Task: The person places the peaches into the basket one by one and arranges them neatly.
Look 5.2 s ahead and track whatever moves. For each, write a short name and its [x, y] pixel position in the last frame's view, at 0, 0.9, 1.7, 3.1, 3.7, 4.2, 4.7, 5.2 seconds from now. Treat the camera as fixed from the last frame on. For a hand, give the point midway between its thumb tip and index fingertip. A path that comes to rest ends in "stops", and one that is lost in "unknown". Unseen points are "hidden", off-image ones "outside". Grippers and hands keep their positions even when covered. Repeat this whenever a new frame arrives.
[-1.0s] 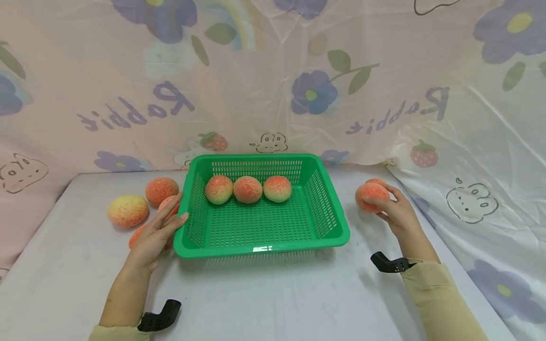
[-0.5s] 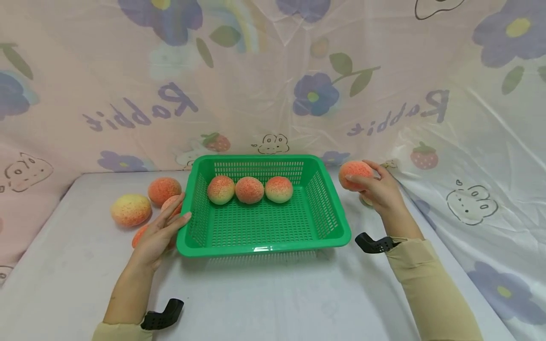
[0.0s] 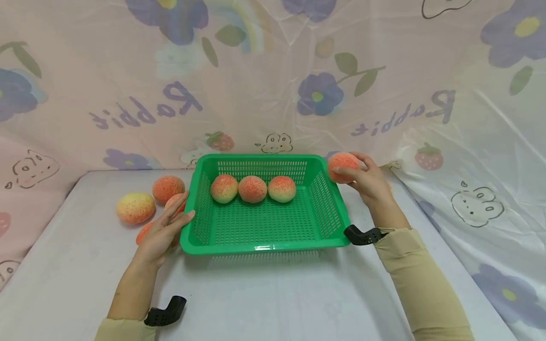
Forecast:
red-orange peach: [344, 168] [312, 164] [302, 171] [269, 210] stops
right hand: [346, 160] [315, 157] [304, 164] [311, 164] [332, 161] [354, 163] [370, 166] [384, 169]

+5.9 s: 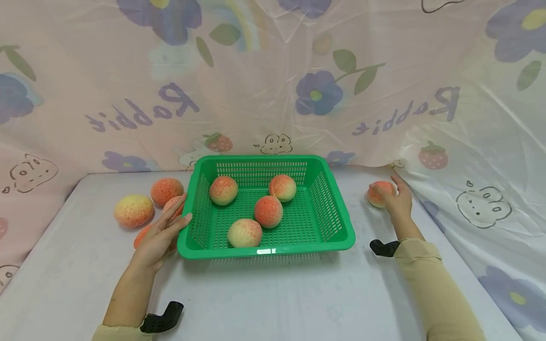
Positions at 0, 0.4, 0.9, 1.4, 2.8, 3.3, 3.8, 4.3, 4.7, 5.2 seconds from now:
red and yellow peach: [381, 194] [381, 194] [379, 195] [372, 192] [336, 165] [315, 167] [305, 173] [303, 180] [303, 181] [303, 189]
right hand: [388, 179] [389, 183] [385, 187] [378, 183] [343, 154] [321, 157] [310, 166] [307, 172] [306, 173] [306, 177]

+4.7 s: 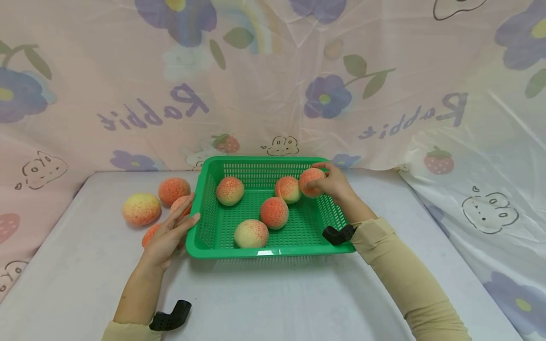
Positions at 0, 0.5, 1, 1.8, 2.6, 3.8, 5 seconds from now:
red and yellow peach: [312, 183] [313, 191] [311, 205] stops
left hand: [195, 204] [195, 204] [195, 204] [195, 204] [195, 204] [196, 204] [169, 231]
right hand: [313, 175] [313, 179] [321, 180] [346, 183] [349, 195] [343, 196] [343, 197]

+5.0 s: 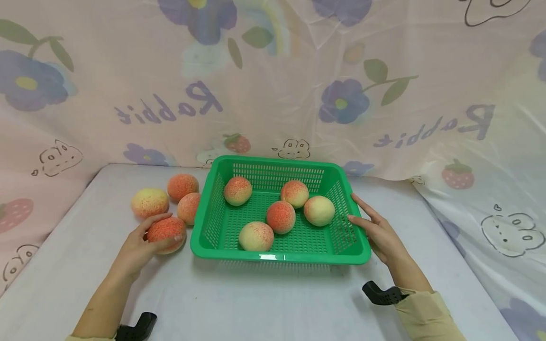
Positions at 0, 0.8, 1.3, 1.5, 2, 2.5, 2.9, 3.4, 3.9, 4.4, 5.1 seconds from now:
deep red-orange peach: [166, 235] [159, 218] [171, 197] [181, 190] [211, 178] [236, 172] [249, 172] [262, 179] [269, 189] [266, 195] [266, 195]
left hand: [175, 227] [168, 208] [178, 185] [186, 178] [216, 166] [242, 163] [254, 162] [267, 171] [275, 183] [271, 177] [233, 154]

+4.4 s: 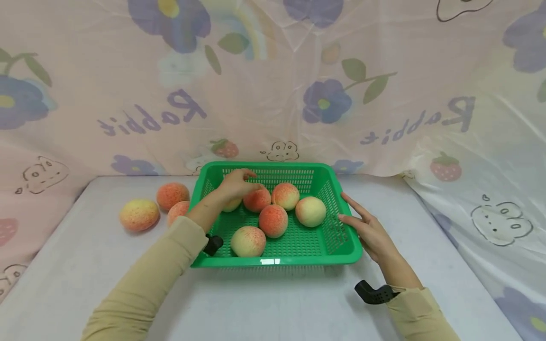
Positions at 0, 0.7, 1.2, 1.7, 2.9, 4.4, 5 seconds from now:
pale pink-orange peach: [179, 214] [179, 214] [179, 214] [179, 214] [175, 220] [197, 189] [222, 200]
left hand: [260, 180] [219, 160] [197, 173] [183, 198] [183, 213] [205, 178] [230, 192]

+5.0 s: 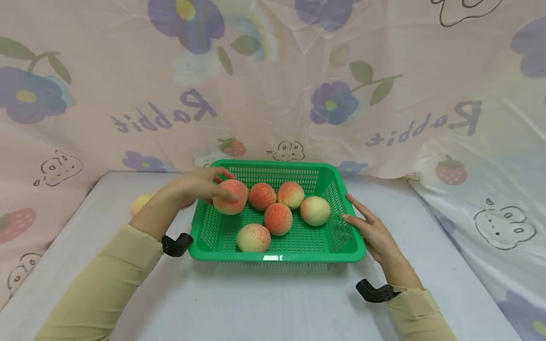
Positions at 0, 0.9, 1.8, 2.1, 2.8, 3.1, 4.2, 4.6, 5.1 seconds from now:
pale pink-orange peach: [230, 196] [245, 211] stops
orange peach: [180, 193] [180, 193] [180, 193] [180, 193] [180, 193] [180, 193] [186, 191] [181, 182] [190, 174]
left hand: [238, 189] [247, 193] [202, 169] [193, 167] [186, 172] [185, 173] [191, 188] [184, 172] [193, 161]

